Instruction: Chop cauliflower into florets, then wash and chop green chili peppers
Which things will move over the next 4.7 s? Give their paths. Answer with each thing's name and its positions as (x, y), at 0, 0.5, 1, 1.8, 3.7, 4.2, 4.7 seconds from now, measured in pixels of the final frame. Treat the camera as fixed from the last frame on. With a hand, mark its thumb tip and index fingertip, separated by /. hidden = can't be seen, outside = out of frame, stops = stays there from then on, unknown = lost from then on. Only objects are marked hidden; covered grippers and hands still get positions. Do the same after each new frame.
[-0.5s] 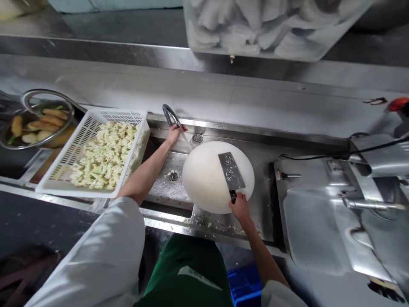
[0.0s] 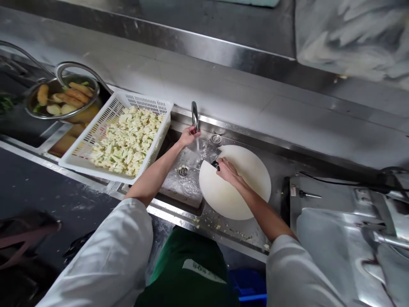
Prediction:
steel cleaver with black handle: (206, 159) (211, 162) (195, 160) (190, 146) (268, 197) (262, 185) (256, 173)
left hand: (204, 133)/(200, 132) (197, 134)/(196, 133) (193, 135)/(193, 134) (149, 226)/(153, 225) (194, 232)/(201, 231) (172, 195)/(173, 191) (147, 217)/(150, 213)
right hand: (220, 169)/(219, 164) (225, 178)/(223, 173) (206, 164)/(205, 159) (203, 159)/(203, 160) (264, 199)/(268, 210) unknown

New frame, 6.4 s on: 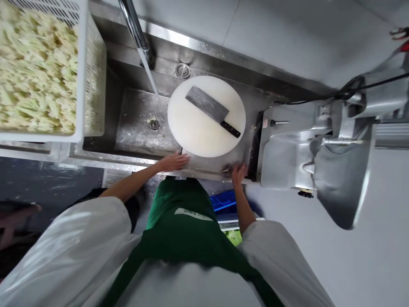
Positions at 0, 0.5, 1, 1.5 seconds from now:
left hand: (181, 166)/(189, 162) (136, 166)/(134, 157) (145, 154)/(146, 149) (101, 156)/(102, 159)
right hand: (239, 161)/(241, 158) (140, 145)/(143, 137) (184, 163)/(184, 159) (154, 130)/(154, 125)

